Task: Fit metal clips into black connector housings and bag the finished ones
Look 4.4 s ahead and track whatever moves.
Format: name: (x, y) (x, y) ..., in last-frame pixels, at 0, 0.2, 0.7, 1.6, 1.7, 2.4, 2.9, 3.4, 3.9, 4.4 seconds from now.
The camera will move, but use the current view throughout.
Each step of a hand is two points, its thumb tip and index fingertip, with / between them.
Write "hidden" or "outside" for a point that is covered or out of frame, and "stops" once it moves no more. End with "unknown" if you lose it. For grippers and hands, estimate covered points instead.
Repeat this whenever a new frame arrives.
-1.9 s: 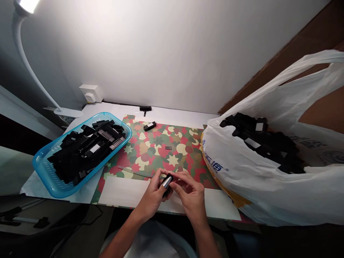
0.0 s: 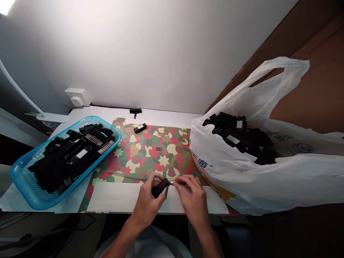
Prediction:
black connector housing: (160, 188) (158, 188) (146, 185) (159, 185) (159, 186) (159, 186) (158, 189) (158, 188) (162, 185) hidden
left hand: (165, 192)/(166, 183) (164, 188)/(166, 185) (154, 184)/(153, 179) (161, 190)/(163, 180) (161, 191)/(165, 181) (168, 187)/(172, 185) (164, 194)/(167, 192) (162, 198)/(167, 191) (167, 188)/(166, 174) (151, 182)/(149, 197)
right hand: (175, 180)/(174, 181) (173, 181)/(172, 182) (172, 184)/(171, 186) (169, 181)/(167, 183) (168, 180)/(167, 184) (168, 186)/(165, 177) (168, 185)/(165, 182) (168, 184)/(167, 185) (172, 183)/(168, 181) (223, 156)/(223, 156)

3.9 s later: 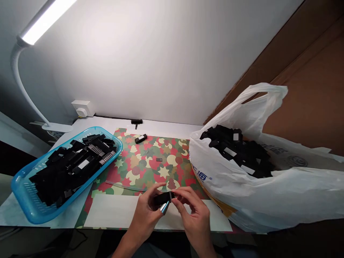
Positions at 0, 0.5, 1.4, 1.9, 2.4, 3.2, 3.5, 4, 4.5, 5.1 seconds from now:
black connector housing: hidden hidden (90, 170) (90, 173) (151, 193) (153, 205) (155, 204) (150, 201) stops
left hand: (169, 202)/(167, 186) (153, 194)/(150, 211) (82, 175)/(87, 166) (94, 171)/(86, 169) (153, 192)/(156, 185) (151, 192)/(157, 190) (151, 192)/(157, 188) (148, 189)/(155, 193) (150, 190)/(155, 194) (150, 188)/(156, 191)
right hand: (173, 196)/(170, 194) (222, 170)/(223, 169) (169, 203)/(165, 204) (168, 198)/(165, 198) (152, 206)/(157, 176) (155, 193)/(154, 187) (155, 195)/(156, 187) (152, 193)/(153, 187) (153, 197)/(154, 185) (150, 213)/(146, 206)

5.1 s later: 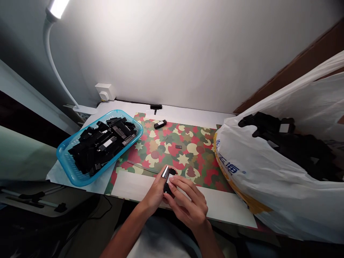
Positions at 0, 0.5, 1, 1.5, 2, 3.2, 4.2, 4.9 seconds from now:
black connector housing: (169, 181) (167, 178) (170, 182) (170, 182) (172, 182) (168, 182) (160, 180) (162, 181)
left hand: (169, 169)/(174, 173) (166, 167)/(172, 169) (167, 167)/(173, 172) (166, 168)/(171, 176) (170, 168)/(173, 173) (170, 171)/(175, 172) (164, 168)/(165, 172) (163, 164)/(166, 174)
right hand: (169, 191)/(167, 184) (167, 186)/(166, 188) (169, 187)/(171, 168) (168, 188)/(171, 168) (167, 191)/(174, 168) (176, 178)/(173, 173) (163, 188)/(157, 191) (173, 183)/(169, 183)

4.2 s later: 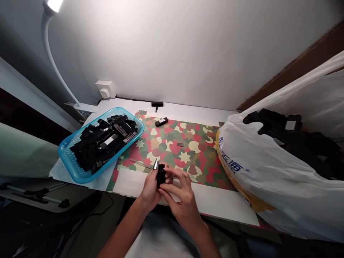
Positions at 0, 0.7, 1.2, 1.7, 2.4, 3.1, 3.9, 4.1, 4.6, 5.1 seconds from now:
black connector housing: (161, 177) (163, 178) (161, 179) (161, 178) (163, 174) (168, 178) (170, 168) (170, 172) (169, 180) (177, 185)
left hand: (165, 165)/(166, 170) (164, 161)/(167, 171) (161, 160)/(166, 172) (162, 160)/(164, 172) (162, 159)/(164, 169) (170, 170)/(176, 162) (171, 172)/(169, 158) (169, 174)/(168, 156) (177, 176)/(173, 165) (174, 189)/(187, 181)
right hand: (164, 185)/(158, 188) (174, 180)/(170, 181) (166, 182)/(160, 183) (168, 183)/(164, 186) (188, 172)/(184, 173) (188, 176)/(186, 175) (187, 176)/(187, 172) (185, 176)/(186, 174) (186, 176)/(187, 173) (183, 175)/(183, 173)

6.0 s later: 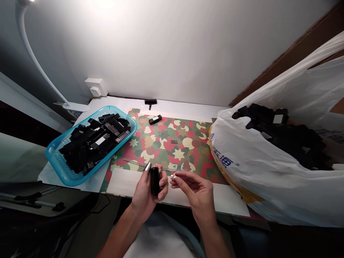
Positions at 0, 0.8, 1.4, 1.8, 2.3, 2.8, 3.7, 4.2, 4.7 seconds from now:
black connector housing: (155, 181) (154, 181) (158, 178) (162, 181) (167, 183) (169, 189) (172, 192) (173, 190) (170, 188)
left hand: (155, 161)/(159, 173) (154, 165)/(158, 174) (158, 162)/(162, 176) (163, 166)/(165, 176) (170, 171)/(174, 181) (172, 171)/(169, 195) (176, 177)/(180, 181) (181, 181)/(172, 186) (171, 201)/(167, 187)
right hand: (174, 177)/(173, 174) (173, 163)/(173, 166) (173, 172)/(172, 172) (173, 173)/(167, 168) (175, 174)/(171, 167) (173, 184)/(171, 179) (180, 189)/(173, 178) stops

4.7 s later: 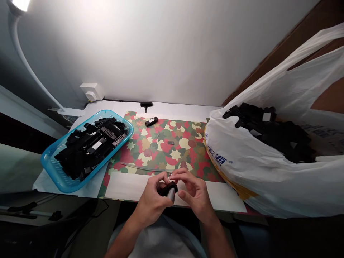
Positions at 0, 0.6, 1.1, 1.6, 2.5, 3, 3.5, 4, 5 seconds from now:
black connector housing: (168, 189) (167, 194) (165, 190) (164, 184) (152, 173) (160, 176) (161, 180) (164, 192) (161, 193)
left hand: (169, 202)/(165, 189) (166, 208)/(164, 192) (163, 202)/(160, 191) (165, 191)/(162, 184) (153, 173)/(159, 174) (160, 178)/(167, 175) (159, 178)/(167, 181) (161, 185)/(163, 195) (157, 188)/(163, 199)
right hand: (177, 191)/(170, 179) (175, 190)/(178, 199) (171, 187)/(176, 196) (175, 174)/(175, 182) (172, 173)/(170, 174) (173, 173)/(173, 177) (175, 183)/(178, 186) (176, 195)/(178, 197) (172, 190)/(171, 195)

